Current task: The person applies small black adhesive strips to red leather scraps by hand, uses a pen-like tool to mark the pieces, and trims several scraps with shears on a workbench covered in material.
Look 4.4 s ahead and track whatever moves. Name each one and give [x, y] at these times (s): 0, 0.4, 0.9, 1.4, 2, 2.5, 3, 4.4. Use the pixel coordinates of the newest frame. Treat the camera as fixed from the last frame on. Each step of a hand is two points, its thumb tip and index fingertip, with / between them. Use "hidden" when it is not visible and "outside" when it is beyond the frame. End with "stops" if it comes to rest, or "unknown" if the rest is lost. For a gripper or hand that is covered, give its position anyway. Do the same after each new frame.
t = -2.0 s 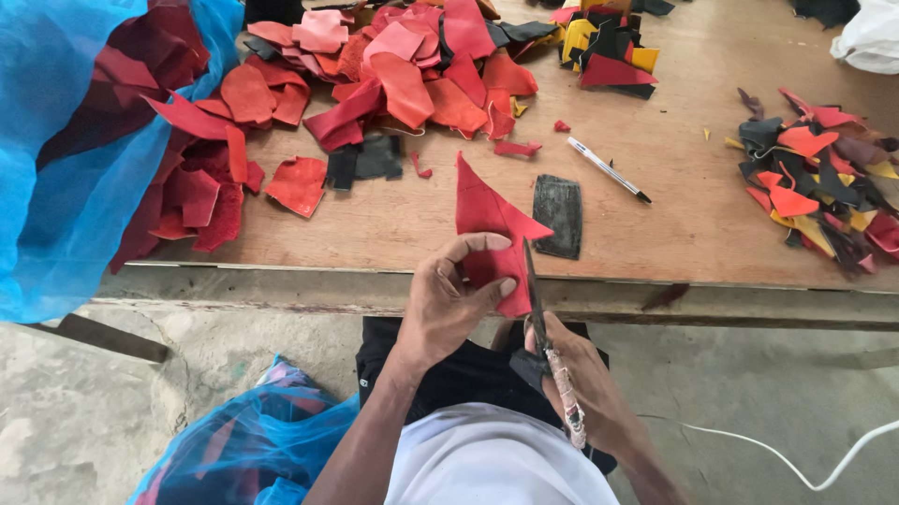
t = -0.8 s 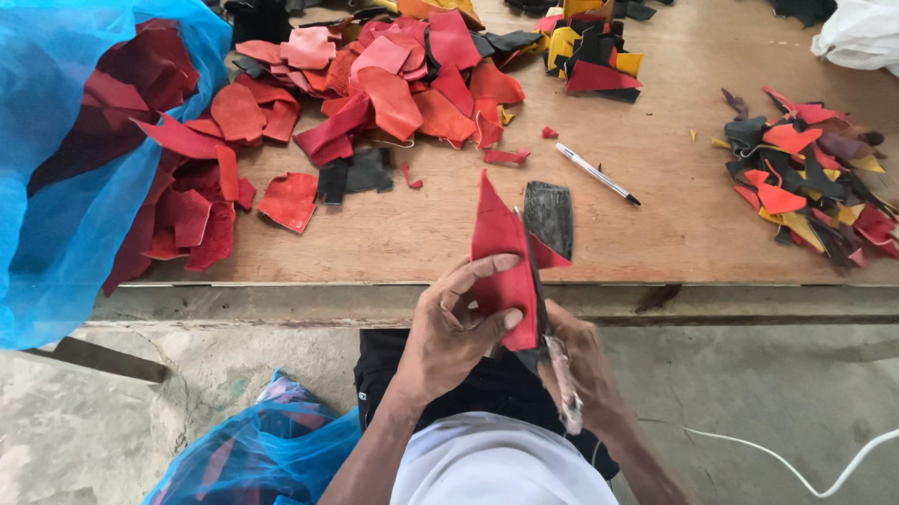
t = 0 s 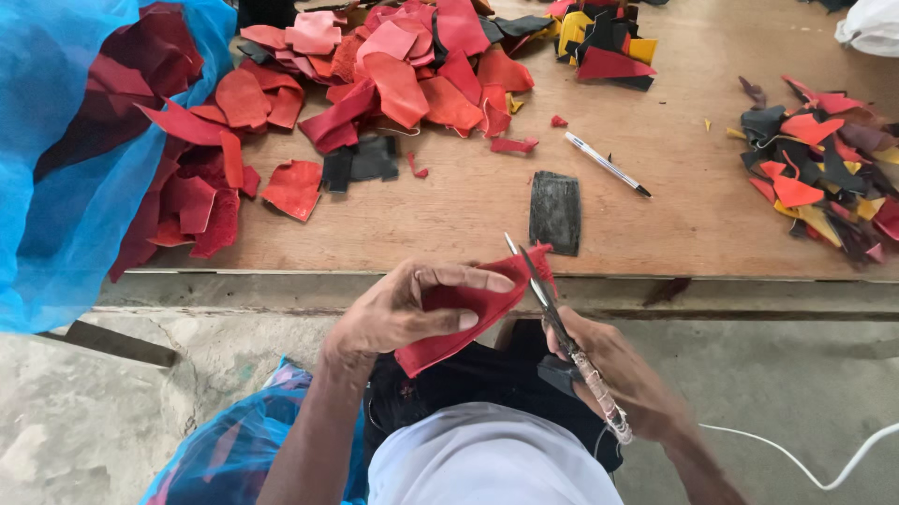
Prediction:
red leather piece with curved edge: [468, 309] [472, 311] [473, 286] [448, 208] [445, 190] [445, 190] [457, 198] [469, 200]
shears with wrapped handle: [566, 341] [564, 343] [607, 312] [679, 206] [678, 217] stops
pointed triangular red offcut: [542, 269] [542, 269] [542, 269] [542, 269] [548, 287] [621, 323] [609, 320] [609, 320]
small red leather tip offcut: hidden [542, 261] [537, 305] stops
left hand: [475, 327]/[507, 289] [479, 336]/[514, 298] [479, 278]/[494, 245] [444, 236]/[395, 182] [518, 242]/[520, 210] [540, 320]/[565, 278] [456, 210]/[423, 172] [453, 239]/[448, 196]
right hand: [568, 372]/[562, 346] [569, 377]/[566, 346] [602, 334]/[604, 307] [693, 213]/[708, 208] [586, 315]/[545, 282] [650, 339]/[622, 308] [588, 229]/[569, 174] [586, 223]/[589, 185]

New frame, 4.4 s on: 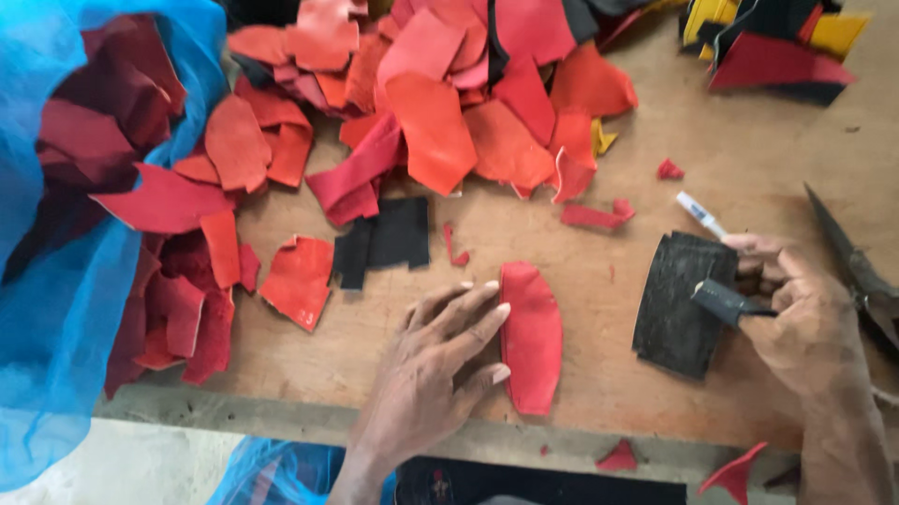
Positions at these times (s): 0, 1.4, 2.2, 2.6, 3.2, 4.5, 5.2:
red leather piece with curved edge: [531, 338] [506, 332] [485, 334] [480, 335] [496, 329] [504, 337] [486, 328]
black rectangular template: [683, 304] [648, 311] [541, 327] [543, 324] [589, 307] [669, 312] [669, 312]
orange-red leather piece: [433, 132] [433, 132] [433, 132] [433, 132] [433, 132] [433, 132] [465, 138]
left hand: [504, 376]/[501, 306] [477, 326]/[472, 267] [483, 336]/[480, 293] [481, 334]/[478, 294] [479, 338]/[484, 290] [498, 361]/[485, 289] [482, 349]/[467, 279]
right hand: [713, 303]/[729, 245] [679, 290]/[683, 244] [545, 301]/[542, 257] [547, 303]/[544, 255] [587, 282]/[578, 243] [697, 259]/[688, 201] [534, 150]/[510, 124]

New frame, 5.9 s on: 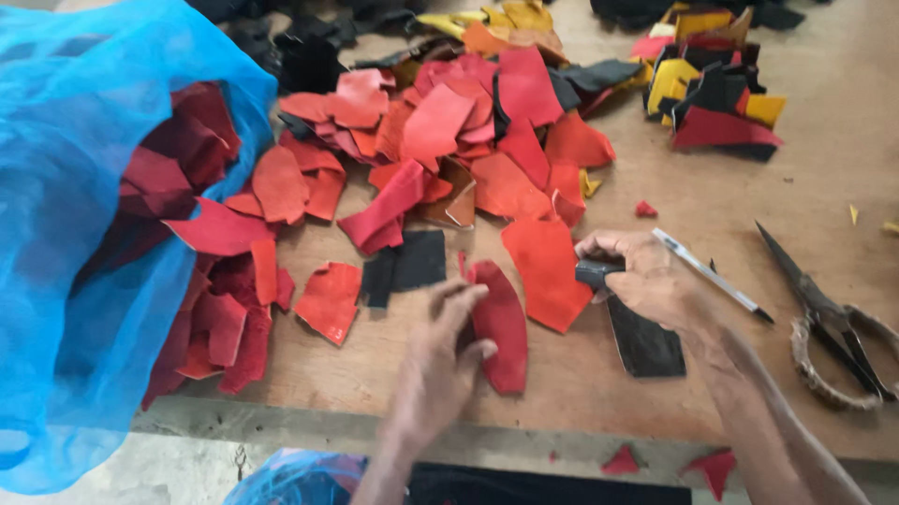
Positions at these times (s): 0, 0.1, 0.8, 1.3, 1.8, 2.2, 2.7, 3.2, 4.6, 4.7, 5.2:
red leather piece with curved edge: [500, 327] [502, 332] [487, 340] [497, 339] [499, 337] [503, 357] [502, 354] [503, 348] [520, 321] [501, 333] [493, 329]
large yellow leather piece: hidden hidden hidden [534, 17] [534, 17] [534, 17] [500, 29] outside [473, 223] [512, 255] [567, 347]
orange-red leather piece: [546, 272] [539, 260] [498, 256] [485, 267] stops
tan leather piece: hidden hidden [542, 52] [542, 52] [542, 52] [535, 30] outside outside [476, 197] [473, 214] [473, 214]
broad crimson leather piece: [527, 86] [527, 86] [527, 86] [506, 98] [502, 146] [525, 176] stops
left hand: [486, 350]/[482, 290] [485, 352]/[485, 295] [473, 360]/[467, 308] [482, 355]/[474, 318] [494, 364]/[479, 328] [483, 359]/[471, 354] [496, 356]/[484, 352] [484, 347]/[466, 339] [487, 334]/[510, 297] [472, 320]/[484, 296] [474, 332]/[479, 311]
right hand: [597, 272]/[571, 258] [592, 260]/[565, 247] [532, 253]/[520, 244] [500, 112]/[504, 69] [504, 187]/[478, 137] [551, 25]/[547, 5] [497, 57]/[516, 49] outside [503, 203]/[486, 180] [565, 213]/[538, 189] [598, 293]/[575, 256]

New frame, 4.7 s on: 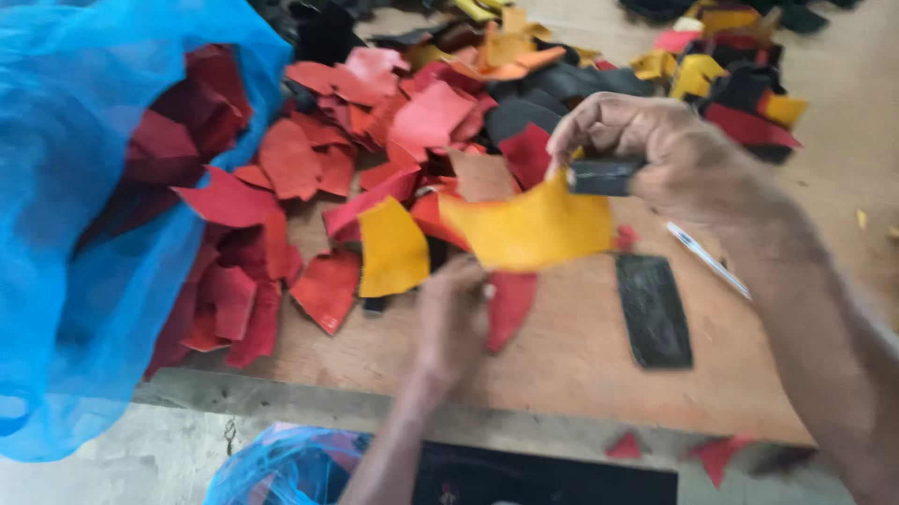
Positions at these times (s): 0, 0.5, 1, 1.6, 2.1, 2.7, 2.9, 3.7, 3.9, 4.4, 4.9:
red leather piece with curved edge: [510, 306] [504, 302] [532, 297] [537, 330] [541, 330] [528, 323] [541, 328] stops
black rectangular template: [653, 311] [653, 311] [653, 311] [653, 311] [642, 331] [662, 300] stops
large yellow leather piece: [532, 227] [576, 323] [577, 321] [579, 341] [583, 334] stops
left hand: [482, 292]/[495, 268] [485, 303]/[491, 282] [507, 288]/[517, 264] [513, 333]/[523, 298] [524, 348]/[527, 305] [525, 353]/[521, 294] [534, 349]/[533, 297] [525, 351]/[531, 301] [525, 354]/[529, 303] [539, 367]/[536, 307] [539, 364]/[542, 313]
right hand: [592, 187]/[568, 161] [612, 272]/[592, 233] [654, 336]/[601, 279] [626, 305]/[606, 278] [632, 303]/[611, 269] [636, 386]/[583, 314] [632, 386]/[582, 310] [645, 385]/[578, 311] [641, 389]/[577, 312] [635, 387]/[587, 306] [606, 397]/[589, 300]

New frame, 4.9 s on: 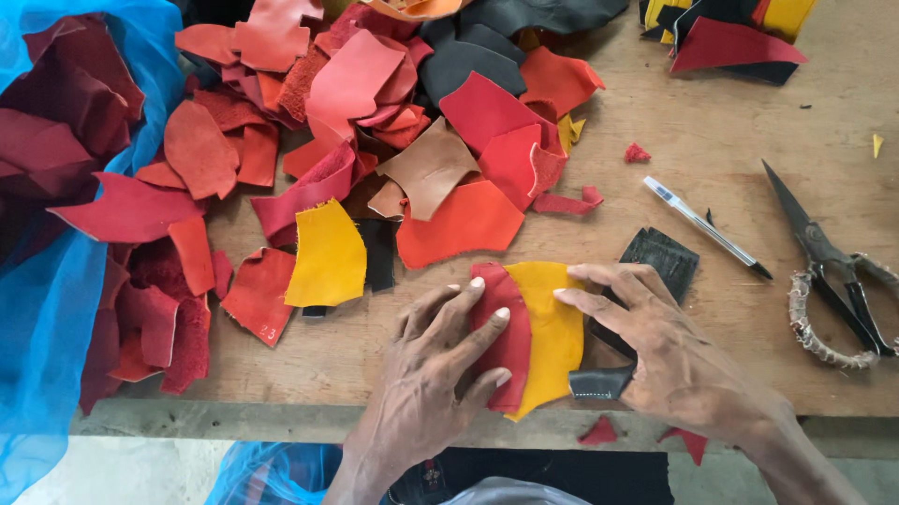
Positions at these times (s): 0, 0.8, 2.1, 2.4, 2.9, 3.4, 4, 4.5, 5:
red leather piece with curved edge: [503, 338] [502, 337] [502, 340] [499, 340] [479, 347] [477, 357] [472, 363] [479, 355] [477, 365]
black rectangular template: [650, 276] [650, 276] [653, 284] [663, 293] [541, 336] [525, 340] [519, 341] [516, 343] [513, 347]
large yellow leather piece: [549, 332] [550, 328] [569, 369] stops
left hand: [502, 378]/[502, 318] [499, 380]/[498, 323] [501, 383]/[498, 322] [500, 382]/[497, 323] [498, 388]/[459, 286] [465, 379]/[457, 285] [464, 376]/[468, 298] [465, 382]/[491, 329] [465, 387]/[488, 335]
right hand: [585, 404]/[557, 294] [603, 395]/[562, 293] [690, 273]/[691, 219] [687, 267]/[679, 222] [544, 294]/[531, 266] [537, 302]/[519, 273] [522, 301]/[519, 274] [521, 303]/[523, 276] [516, 311]/[517, 281]

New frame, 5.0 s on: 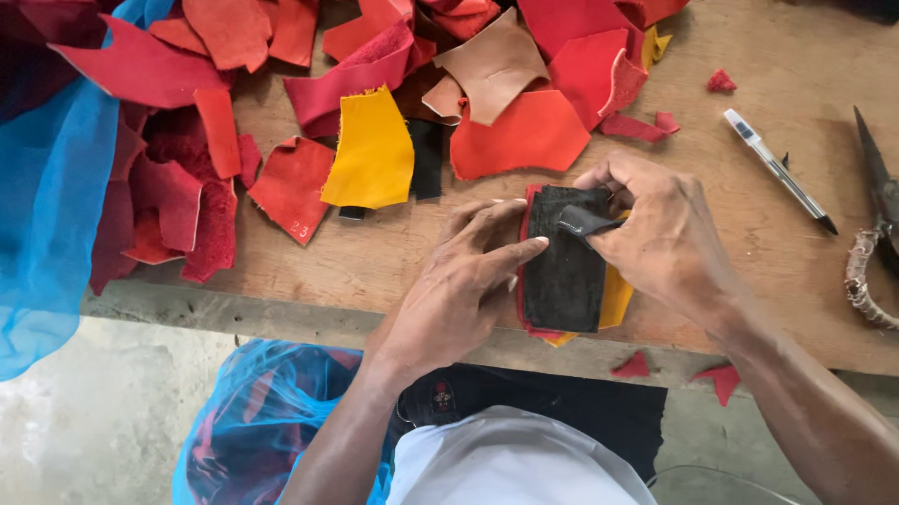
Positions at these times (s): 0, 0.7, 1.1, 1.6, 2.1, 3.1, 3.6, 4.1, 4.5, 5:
red leather piece with curved edge: [525, 274] [525, 272] [530, 267] [529, 263] [528, 253] [534, 247] [527, 283] [529, 280] [531, 274] [524, 251]
left hand: [507, 295]/[545, 242] [507, 300]/[546, 247] [533, 308]/[542, 247] [537, 314]/[544, 246] [536, 316]/[544, 248] [542, 317]/[545, 251] [532, 297]/[545, 255] [546, 323]/[547, 257] [543, 320]/[548, 257] [535, 305]/[559, 251]
right hand: [573, 222]/[581, 189] [575, 225]/[583, 189] [576, 228]/[585, 190] [579, 226]/[584, 188] [588, 216]/[583, 188] [596, 217]/[588, 191] [597, 218]/[583, 192] [587, 218]/[579, 195] [587, 214]/[583, 189] [623, 212]/[606, 176]

